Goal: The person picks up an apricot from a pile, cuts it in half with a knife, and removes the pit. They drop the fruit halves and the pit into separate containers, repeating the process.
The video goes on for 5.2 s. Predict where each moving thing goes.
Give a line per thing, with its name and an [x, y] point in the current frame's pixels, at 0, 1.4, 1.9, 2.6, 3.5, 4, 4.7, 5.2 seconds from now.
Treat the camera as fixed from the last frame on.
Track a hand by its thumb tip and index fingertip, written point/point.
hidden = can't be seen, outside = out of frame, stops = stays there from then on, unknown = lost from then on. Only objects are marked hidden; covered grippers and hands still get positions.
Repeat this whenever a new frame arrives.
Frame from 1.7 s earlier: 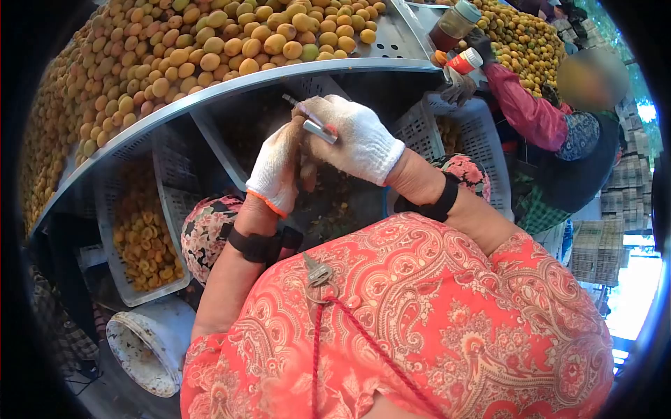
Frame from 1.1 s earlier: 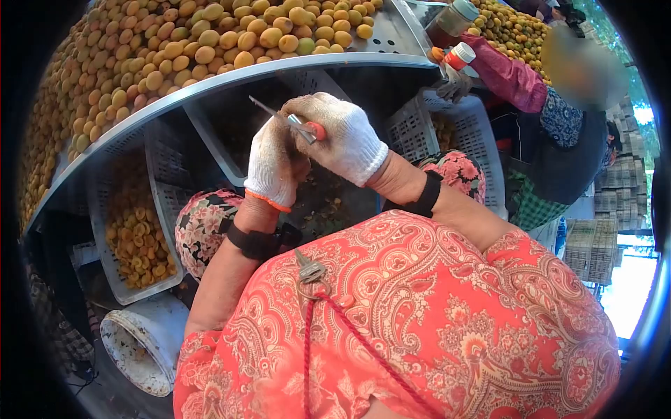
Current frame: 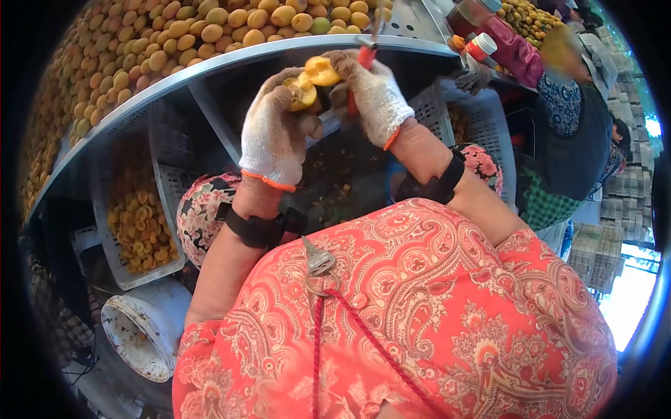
red-handled curved knife: [368, 47] [522, 109] [568, 102] [561, 101] [522, 92] [504, 78] [405, 127] [403, 82]
yellow apricot: [311, 84] [370, 140] [424, 165] [451, 155] [436, 145] [404, 149] [367, 155] [377, 109]
left hand: [285, 88]/[301, 73] [387, 133]/[382, 92] [453, 165]/[440, 121] [480, 146]/[461, 117] [459, 142]/[448, 106] [411, 115]/[425, 91] [368, 80]/[389, 116] [376, 96]/[378, 104]
right hand: [337, 54]/[331, 63] [474, 74]/[433, 95] [552, 73]/[520, 101] [549, 67]/[529, 109] [518, 56]/[512, 87] [493, 43]/[489, 71] [400, 149]/[394, 116] [378, 78]/[363, 82]

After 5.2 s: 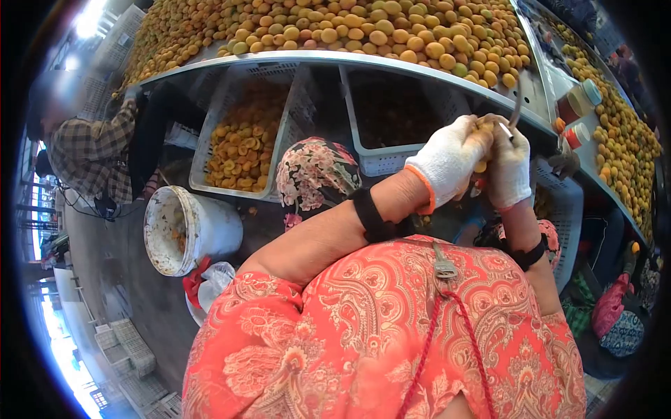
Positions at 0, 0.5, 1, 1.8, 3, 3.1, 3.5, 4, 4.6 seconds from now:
red-handled curved knife: [507, 130] [473, 133] [471, 153] [499, 135] [495, 140] [489, 137] [483, 128] [490, 129] [505, 131]
yellow apricot: [482, 141] [239, 126] hidden hidden hidden hidden hidden hidden hidden
yellow apricot: hidden hidden hidden [488, 95] [488, 93] [491, 94] [493, 88] [491, 104] [458, 93]
left hand: [484, 128]/[485, 139] [239, 103]/[232, 105] [438, 53]/[445, 32] [491, 109]/[487, 73] [491, 100]/[488, 76] [491, 87]/[489, 75] [493, 81]/[497, 91] [488, 94]/[489, 97] [444, 72]/[458, 85]
right hand: [491, 120]/[480, 119] [463, 143]/[457, 137] [472, 163]/[474, 161] [497, 144]/[495, 146] [487, 146]/[492, 148] [483, 148]/[489, 145] [479, 137]/[486, 122] [482, 139]/[486, 135] [490, 134]/[492, 131]

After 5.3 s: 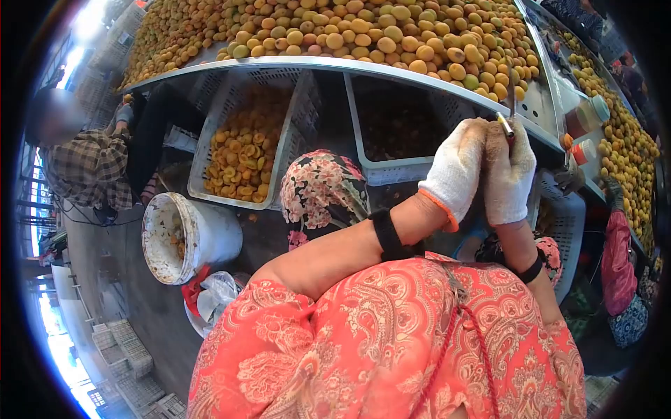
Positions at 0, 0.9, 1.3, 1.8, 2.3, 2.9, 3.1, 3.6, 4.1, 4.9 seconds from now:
red-handled curved knife: [507, 125] [544, 140] [527, 145] [521, 149] [600, 171] [604, 171] [607, 169] [594, 168] [538, 132] [556, 157]
yellow apricot: hidden [507, 162] [503, 163] [487, 182] [499, 180] [507, 186] [511, 186] [517, 176] [461, 166] [272, 119]
left hand: [479, 127]/[492, 128] [509, 145]/[510, 145] [503, 169]/[503, 135] [498, 138]/[502, 139] [502, 144]/[517, 167] [517, 158]/[522, 170] [520, 159]/[522, 161] [528, 184]/[529, 149] [472, 136]/[475, 148] [266, 92]/[260, 90]
right hand: [494, 129]/[491, 125] [534, 138]/[521, 144] [520, 148]/[507, 153] [510, 154]/[517, 145] [589, 158]/[579, 153] [599, 141]/[584, 155] [606, 143]/[582, 169] [592, 141]/[581, 160] [545, 117]/[536, 127] [548, 144]/[545, 149]

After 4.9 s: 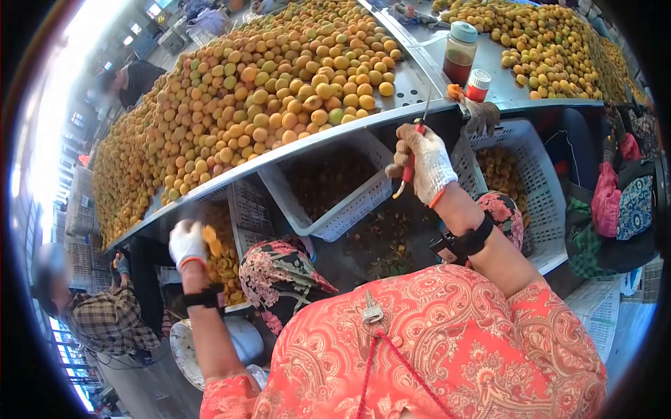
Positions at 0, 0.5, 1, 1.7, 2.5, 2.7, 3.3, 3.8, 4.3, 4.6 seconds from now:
red-handled curved knife: [419, 129] [393, 139] [370, 153] [346, 199] [355, 190] [356, 182] [354, 182] [354, 173] [372, 149] [390, 132]
yellow apricot: hidden [315, 102] [337, 139] [310, 181] [320, 166] [328, 161] [328, 153] [341, 156] [359, 157] [353, 168]
left hand: [197, 225]/[194, 224] [325, 117]/[323, 109] [334, 157]/[337, 126] [317, 196]/[316, 170] [324, 175]/[328, 156] [319, 156]/[322, 133] [314, 151]/[339, 152] [332, 154]/[342, 149] [351, 170]/[357, 150] [325, 156]/[351, 161]
right hand: [402, 126]/[405, 132] [383, 150]/[388, 152] [368, 163]/[365, 169] [341, 213]/[352, 211] [348, 203]/[360, 199] [349, 197]/[362, 191] [352, 190]/[355, 169] [352, 186]/[359, 178] [351, 168]/[362, 163] [368, 148]/[364, 149]

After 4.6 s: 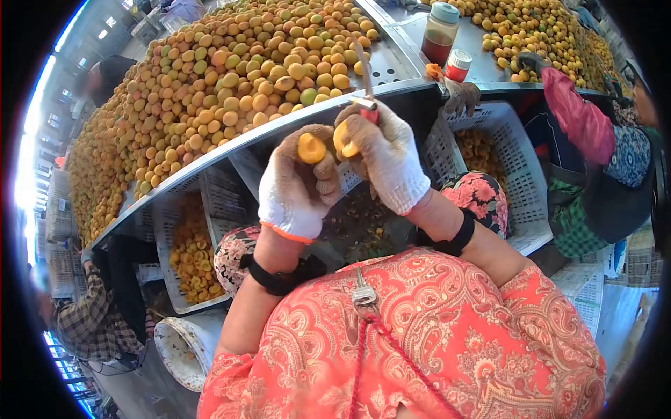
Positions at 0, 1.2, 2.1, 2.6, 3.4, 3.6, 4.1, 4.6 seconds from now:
red-handled curved knife: [367, 105] [348, 123] [309, 174] [279, 144] [351, 133] [355, 131] [349, 131] [315, 165]
yellow apricot: [326, 145] [335, 171] [267, 194] [235, 205] hidden hidden hidden hidden
red-blushed apricot: hidden hidden hidden hidden [280, 69] [279, 69] [276, 121] [274, 143]
left hand: [296, 132]/[324, 138] [334, 151]/[350, 154] [318, 175]/[326, 170] [232, 205]/[238, 192] [289, 89]/[287, 76] [292, 87]/[286, 75] [263, 124]/[274, 106] [277, 162]/[271, 123]
right hand: [343, 122]/[338, 124] [340, 141]/[341, 131] [325, 200]/[323, 175] [277, 165]/[280, 153] [348, 149]/[356, 144] [353, 144]/[360, 140] [347, 144]/[346, 149] [313, 181]/[328, 181]

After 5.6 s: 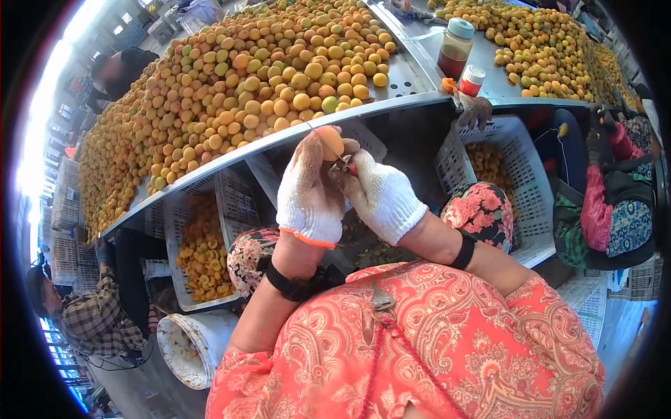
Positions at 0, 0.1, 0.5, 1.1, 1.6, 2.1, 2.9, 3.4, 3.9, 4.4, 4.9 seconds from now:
red-handled curved knife: [344, 163] [347, 163] [354, 161] [352, 163] [350, 162] [353, 120] [334, 144] [276, 145] [229, 235] [253, 273] [302, 170]
red-blushed apricot: [327, 142] [327, 140] [331, 137] [336, 143] [320, 152] hidden hidden hidden hidden hidden [301, 230]
left hand: [309, 142]/[330, 130] [310, 137]/[332, 126] [324, 135]/[329, 123] [328, 141]/[340, 140] [305, 143]/[324, 146] [343, 161]/[340, 131] [317, 158]/[340, 153] [252, 185]/[282, 172] [219, 231]/[258, 253] [262, 225]/[289, 263] [284, 206]/[310, 231]
right hand: [343, 177]/[346, 150] [344, 177]/[347, 149] [353, 178]/[353, 158] [349, 177]/[356, 171] [342, 172]/[353, 165] [334, 133]/[335, 144] [330, 154]/[338, 158] [270, 162]/[271, 153] [234, 246]/[244, 245] [261, 276]/[256, 274] [294, 186]/[297, 199]

